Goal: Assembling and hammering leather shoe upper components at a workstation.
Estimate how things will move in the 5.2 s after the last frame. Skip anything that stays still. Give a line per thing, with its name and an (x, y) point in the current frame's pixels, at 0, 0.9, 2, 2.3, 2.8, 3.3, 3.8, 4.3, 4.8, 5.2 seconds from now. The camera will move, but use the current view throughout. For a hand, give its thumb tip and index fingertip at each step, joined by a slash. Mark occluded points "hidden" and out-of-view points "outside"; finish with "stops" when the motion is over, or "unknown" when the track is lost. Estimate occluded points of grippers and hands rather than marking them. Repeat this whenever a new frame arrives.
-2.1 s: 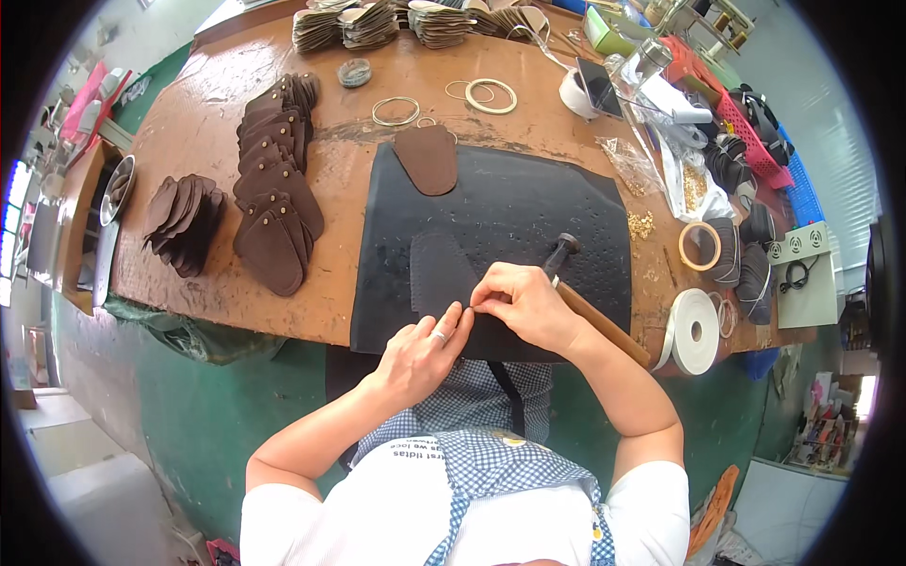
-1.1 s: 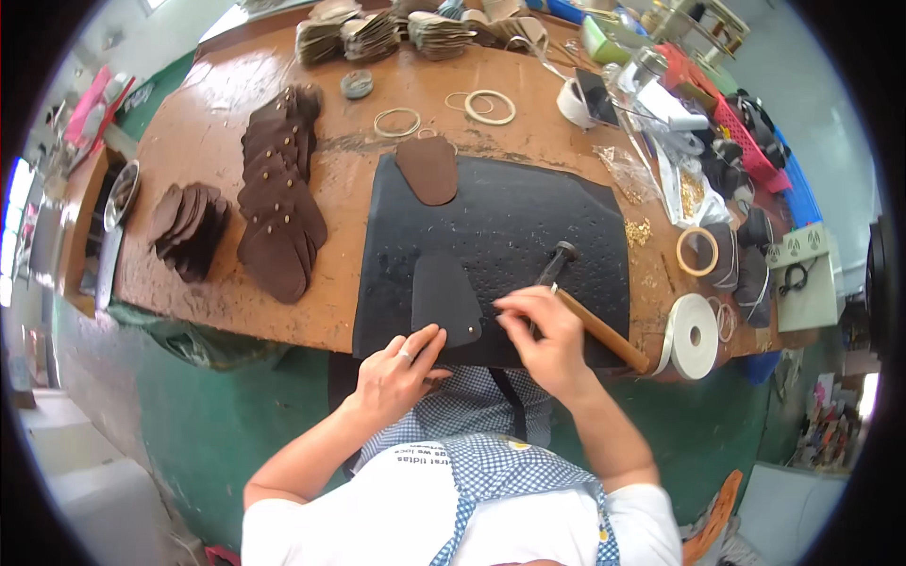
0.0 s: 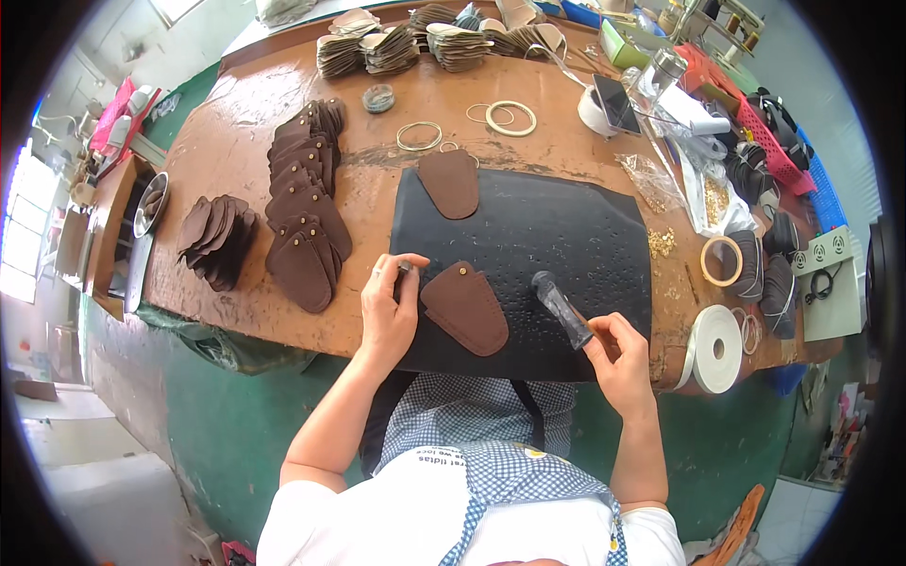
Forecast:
wooden-handled hammer: (578, 325) (534, 313) (533, 312) (532, 310) (533, 311) (532, 311) (532, 310) (533, 309) (548, 262) (523, 236)
metal rivet setter: (403, 273) (442, 272) (421, 255) (413, 255) (443, 272) (447, 275) (389, 272) (444, 256) (461, 262) (459, 258)
left hand: (416, 272)/(419, 265) (459, 276)/(460, 268) (425, 260)/(434, 248) (428, 256)/(433, 253) (456, 275)/(458, 267) (453, 274)/(453, 267) (409, 269)/(407, 258) (457, 262)/(457, 255) (470, 269)/(459, 264) (467, 266)/(453, 264)
right hand: (586, 335)/(590, 328) (544, 330)/(545, 319) (543, 328)/(545, 317) (544, 326)/(545, 315) (543, 328)/(544, 317) (544, 327)/(544, 317) (544, 327)/(546, 315) (545, 328)/(545, 315) (564, 283)/(563, 267) (538, 272)/(531, 229)

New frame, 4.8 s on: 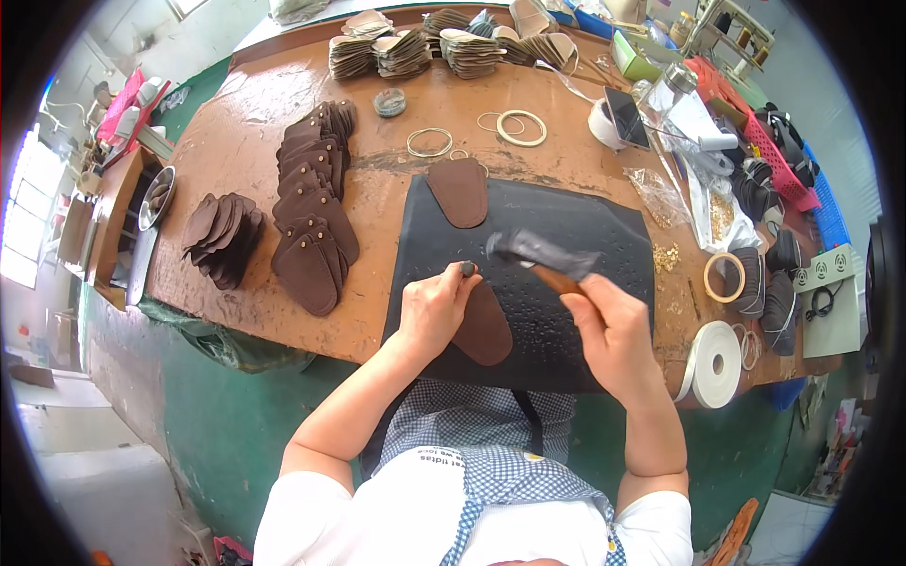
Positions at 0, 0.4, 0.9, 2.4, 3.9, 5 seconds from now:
wooden-handled hammer: (553, 275) (533, 248) (586, 282) (600, 322) (606, 326) (606, 326)
metal rivet setter: (467, 270) (464, 266) (439, 254) (410, 160) (454, 302) (439, 317)
brown leather piece: (481, 323) (481, 323) (472, 325) hidden (302, 271) (302, 271)
brown leather piece: (459, 191) (459, 191) (459, 191) (457, 191) (470, 346) (467, 358)
left hand: (476, 277)/(465, 272) (473, 274)/(458, 272) (458, 264)/(457, 261) (426, 169)/(409, 158) (478, 323)/(478, 314) (464, 315)/(469, 311)
right hand: (569, 295)/(568, 279) (543, 284)/(538, 242) (578, 309)/(585, 277) (597, 315)/(603, 300) (559, 317)/(559, 307) (484, 327)/(494, 314)

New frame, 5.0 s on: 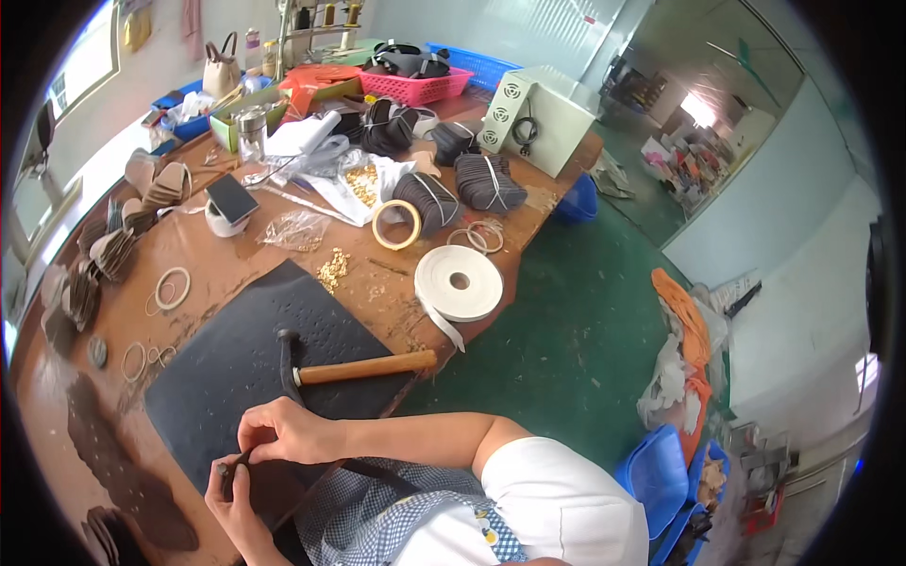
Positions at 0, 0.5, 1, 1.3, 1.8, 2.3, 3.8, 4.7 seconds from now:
metal rivet setter: (228, 481) (244, 472) (277, 504) (276, 502) (240, 482) (231, 483) (236, 471) (236, 468)
left hand: (238, 465)/(239, 459) (263, 468)/(256, 460) (282, 494)/(270, 483) (281, 491)/(269, 482) (264, 476)/(258, 471) (252, 474)/(250, 469) (256, 471)/(259, 461) (261, 463)/(261, 462)
right hand: (253, 461)/(247, 448) (269, 455)/(264, 446) (290, 480)/(287, 483) (290, 479)/(284, 482) (266, 472)/(248, 452) (261, 468)/(245, 447) (270, 466)/(261, 467) (267, 460)/(250, 434)

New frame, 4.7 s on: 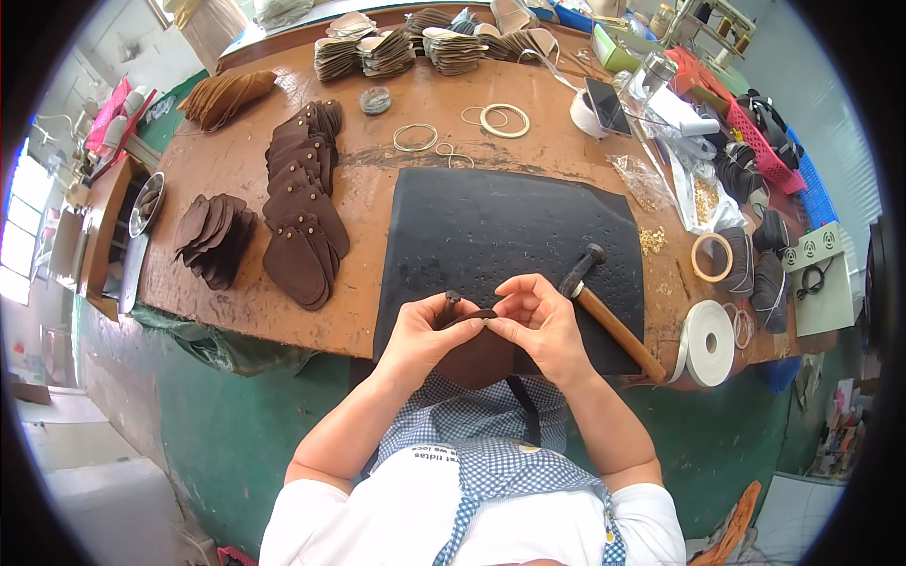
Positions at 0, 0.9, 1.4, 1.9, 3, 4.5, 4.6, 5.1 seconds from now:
metal rivet setter: (449, 303) (450, 301) (457, 301) (445, 274) hidden hidden hidden hidden
brown leather piece: (476, 351) (477, 350) (476, 347) (515, 305) (467, 269) (460, 276) stops
left hand: (480, 321)/(475, 318) (479, 317)/(471, 315) (481, 322)/(475, 318) (467, 284)/(467, 282) (457, 341)/(484, 306) (471, 337)/(488, 310) (472, 337)/(488, 310) (464, 333)/(466, 308)
right hand: (489, 324)/(496, 292) (486, 320)/(498, 288) (494, 319)/(502, 290) (563, 284)/(566, 264) (556, 265)/(553, 259) (498, 303)/(498, 295) (498, 303)/(498, 295) (511, 311)/(509, 300)

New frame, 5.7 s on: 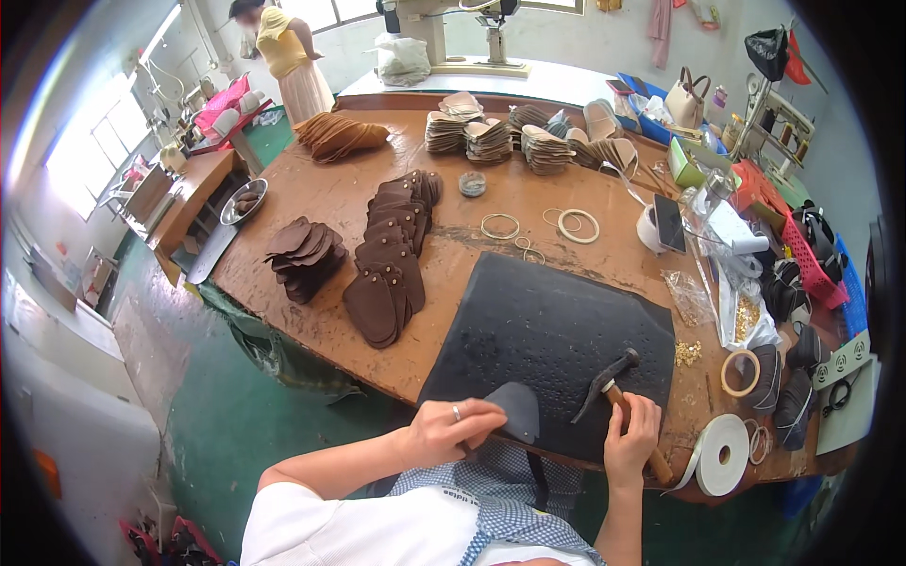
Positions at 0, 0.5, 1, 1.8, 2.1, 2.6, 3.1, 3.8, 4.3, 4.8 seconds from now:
wooden-handled hammer: (620, 405) (619, 401) (605, 408) (578, 399) (575, 394) (577, 399) (576, 395) (662, 356) (640, 403) (641, 425)
metal rivet setter: hidden (485, 362) (510, 358) (516, 363) (500, 332) (496, 340) (522, 348) (529, 354) (479, 327) (500, 377)
brown leather piece: (512, 410) (520, 389) (524, 393) (524, 393) (524, 393) (524, 393) (524, 393) (524, 393) (524, 393) (528, 403)
left hand: (478, 430)/(498, 419) (495, 369)/(496, 353) (516, 363)/(517, 353) (522, 369)/(515, 361) (503, 339)/(507, 340) (513, 353)/(513, 342) (527, 359)/(526, 352) (531, 365)/(524, 358) (490, 335)/(497, 336) (504, 389)/(497, 372)
right hand: (621, 408)/(626, 398) (621, 417)/(634, 403) (596, 418)/(602, 415) (573, 413)/(581, 400) (574, 409)/(582, 403) (573, 413)/(580, 399) (574, 410)/(580, 395) (625, 381)/(626, 350) (644, 419)/(656, 396) (601, 411)/(601, 400)

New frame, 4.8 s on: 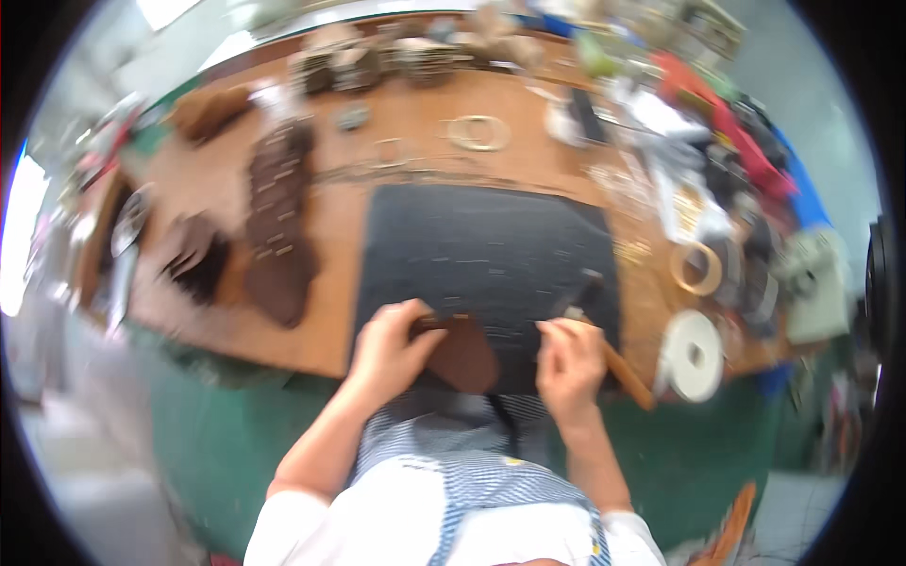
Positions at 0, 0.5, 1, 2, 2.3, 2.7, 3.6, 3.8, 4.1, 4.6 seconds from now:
metal rivet setter: (422, 325) (237, 272) hidden hidden hidden (307, 236) (272, 259) stops
brown leather piece: (460, 352) (275, 287) (288, 295) (265, 187) (272, 175) (264, 179) stops
stack of riveted brown leather pieces: (280, 219) (280, 219) (277, 213) (275, 155) stops
stack of plain dark brown leather pieces: (195, 256) (195, 256) (195, 256) (195, 256) (195, 256) (195, 256) (208, 257) (222, 256) (218, 260) (237, 253)
left hand: (433, 334)/(420, 317) (262, 274)/(242, 262) (282, 277)/(266, 266) (276, 185)/(257, 156) (275, 169)/(260, 143) (301, 241)/(298, 231) (190, 239)/(188, 239) (207, 252)/(185, 240) (194, 252)/(205, 249) (220, 245)/(199, 231)
right hand: (548, 336)/(545, 325) (504, 323)/(495, 316) (295, 270)/(305, 234) (305, 183)/(319, 152) (528, 227)/(541, 201) (635, 311)/(643, 294) (559, 303)/(556, 285) (523, 298)/(517, 279) (411, 318)/(398, 303) (301, 343)/(293, 326)

